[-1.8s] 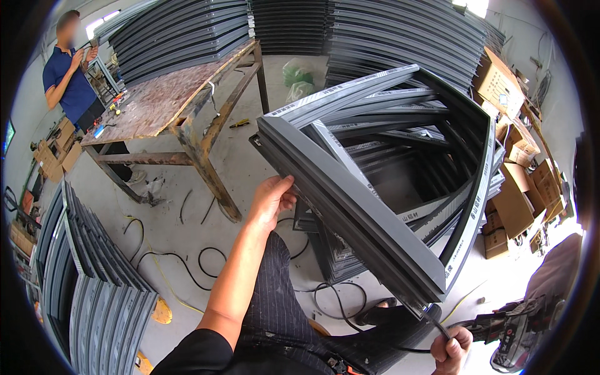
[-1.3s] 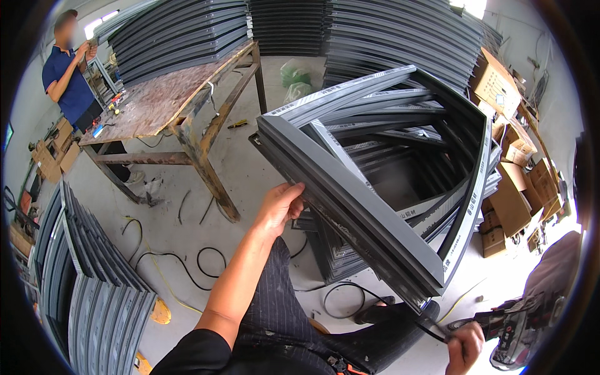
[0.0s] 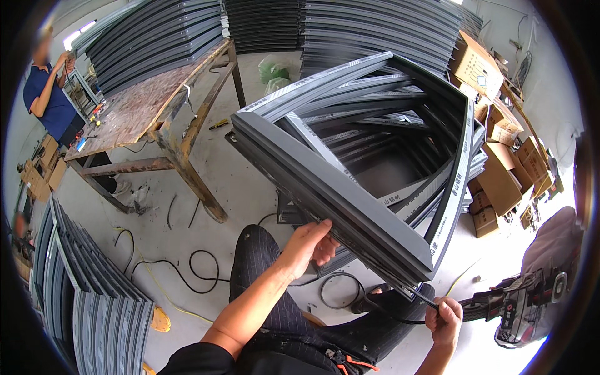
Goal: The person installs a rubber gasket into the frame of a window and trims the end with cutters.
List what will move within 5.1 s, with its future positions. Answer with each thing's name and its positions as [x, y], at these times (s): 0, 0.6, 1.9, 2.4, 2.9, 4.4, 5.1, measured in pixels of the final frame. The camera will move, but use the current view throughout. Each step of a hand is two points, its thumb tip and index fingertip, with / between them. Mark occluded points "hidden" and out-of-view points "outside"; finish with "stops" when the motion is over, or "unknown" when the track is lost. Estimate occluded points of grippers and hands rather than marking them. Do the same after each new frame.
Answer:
gray aluminum window frame: [356, 178] [352, 177] [357, 176] [356, 178] [357, 180] [364, 167] [353, 160]
black rubber gasket strip: [420, 296] [415, 297] [414, 297] [405, 294] [405, 293] [410, 295] [314, 300]
left hand: [328, 220]/[335, 246] [331, 225]/[339, 248] [341, 232]/[342, 252] [357, 247]/[357, 265] [380, 267]/[383, 288] [327, 219]/[341, 225] [256, 164]/[268, 179]
right hand: [445, 303]/[438, 314] [449, 309]/[441, 319] [437, 317]/[432, 321] [422, 315]/[424, 303] [421, 309]/[425, 299] [425, 211]/[437, 215] [360, 175]/[381, 203]

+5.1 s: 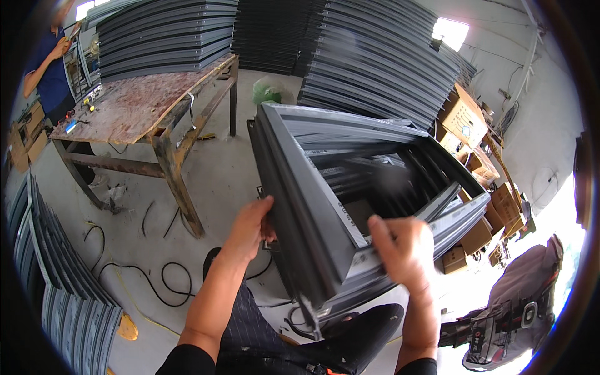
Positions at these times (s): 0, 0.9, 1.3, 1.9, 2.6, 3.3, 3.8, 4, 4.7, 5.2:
gray aluminum window frame: [352, 202] [343, 201] [339, 197] [339, 181] [337, 190] stops
black rubber gasket strip: [313, 323] [283, 329] [271, 336] [259, 276] [264, 292] [266, 292] [272, 286] [274, 287] [272, 286] [268, 286]
orange-handled cutters: [328, 371] hidden hidden hidden [318, 359] [331, 339] [318, 321] [298, 295] [292, 290] [332, 319]
left hand: [268, 195]/[277, 211] [240, 215]/[249, 228] [235, 200]/[247, 211] [248, 175]/[261, 183] [264, 310]/[264, 298] [264, 292]/[266, 295] [271, 293]/[274, 299] [270, 294]/[273, 301] [269, 296]/[270, 299] [264, 295]/[267, 299]
right hand: [373, 222]/[384, 245] [305, 263]/[328, 276] [318, 244]/[343, 259] [300, 208]/[317, 223] [328, 354]/[327, 342] [342, 327]/[325, 330] [327, 348]/[323, 331] [316, 321]/[307, 301] [316, 313]/[301, 293] [339, 328]/[334, 309]

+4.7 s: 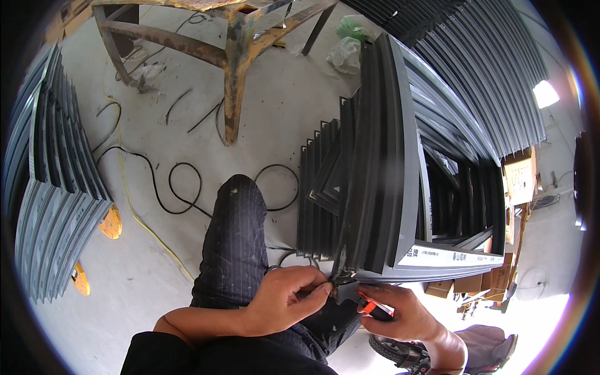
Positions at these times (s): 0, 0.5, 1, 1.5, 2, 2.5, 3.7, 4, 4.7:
black rubber gasket strip: [334, 277] [328, 275] [316, 288] [324, 295] [318, 298] [315, 302] [318, 297] [351, 294] [359, 276]
orange-handled cutters: [364, 298] [367, 325] [325, 365] [331, 367] stops
left hand: [328, 291]/[325, 291] [321, 287]/[319, 289] [316, 287]/[319, 281] [332, 244]/[328, 244] [337, 244]/[327, 254] [333, 244]/[328, 257] [339, 256]/[327, 265] [334, 261]/[323, 271] [336, 280]/[330, 281]
right hand: [365, 322]/[358, 292] [359, 329]/[365, 309] [318, 339]/[332, 321] [315, 314]/[320, 307] [316, 330]/[306, 323] [317, 329]/[294, 330] [315, 328]/[297, 323] [371, 314]/[380, 304] [386, 285]/[395, 279]

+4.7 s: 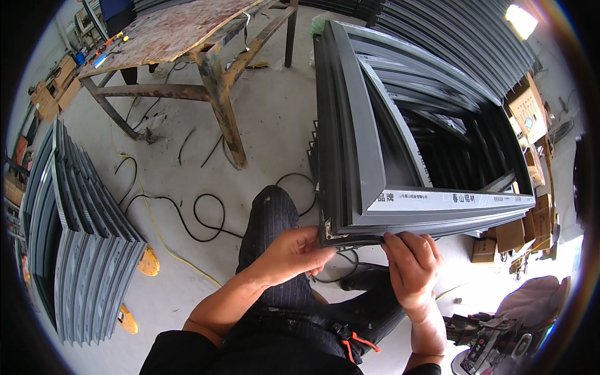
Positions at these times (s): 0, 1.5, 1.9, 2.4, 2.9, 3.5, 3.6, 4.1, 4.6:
gray aluminum window frame: [412, 145] [419, 145] [418, 141] [398, 138] [399, 137] [395, 140] [396, 140] [396, 144] [407, 143]
black rubber gasket strip: [356, 243] [416, 256] [458, 227] [369, 137] [386, 180] [387, 180] [388, 183] [384, 188] [402, 191]
left hand: [334, 251]/[331, 255] [346, 244]/[349, 260] [348, 238]/[359, 255] [248, 81]/[249, 95] [256, 78]/[258, 91] [279, 91]/[278, 108] [276, 89]/[278, 105] [304, 108]/[306, 127] [317, 118]/[316, 136]
right hand: [391, 248]/[393, 237] [478, 262]/[483, 240] [505, 186]/[503, 194] [447, 174]/[452, 171] [510, 264]/[516, 257] [513, 276]/[516, 264] stops

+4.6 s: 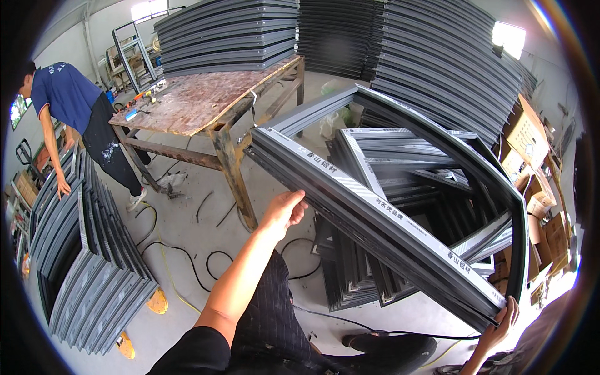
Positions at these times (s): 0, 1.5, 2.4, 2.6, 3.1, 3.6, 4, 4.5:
gray aluminum window frame: [389, 204] [389, 207] [400, 210] [399, 209] [408, 207] [408, 207] [409, 213] [409, 215]
black rubber gasket strip: [375, 248] [374, 252] [401, 270] [402, 270] [387, 262] [391, 269] [456, 367] [455, 368]
left hand: [302, 191]/[302, 205] [297, 189]/[307, 209] [372, 247]/[374, 263] [372, 249]/[373, 263] [336, 182]/[337, 196] [333, 172]/[334, 187] [346, 191]/[343, 205] [354, 206]/[351, 221]
right hand: [507, 309]/[512, 298] [509, 310]/[513, 300] [490, 325]/[508, 292] [483, 319]/[507, 293] [441, 319]/[471, 292] [439, 348]/[447, 335] outside outside/[461, 373]

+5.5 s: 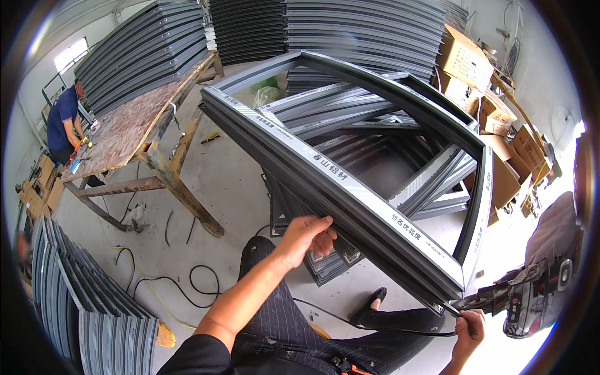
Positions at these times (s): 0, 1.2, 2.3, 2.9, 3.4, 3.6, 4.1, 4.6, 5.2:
gray aluminum window frame: [352, 173] [355, 166] [377, 171] [370, 182] [375, 192] [374, 195] [379, 204] [378, 204] [384, 213]
black rubber gasket strip: [450, 310] [459, 300] [421, 308] [402, 354] [382, 361] [385, 363] [380, 357] stops
left hand: [327, 215]/[331, 234] [295, 201]/[284, 189] [307, 192]/[300, 176] [321, 213]/[324, 222] [327, 221]/[327, 235] [334, 236]/[335, 250] [343, 264]/[348, 275] [332, 239]/[333, 252] [349, 289]/[352, 300]
right hand: [460, 318]/[463, 316] [478, 295]/[478, 268] [431, 263]/[434, 262] [429, 347]/[436, 335] outside/[400, 374] outside outside outside/[383, 374] [386, 369]/[391, 368]

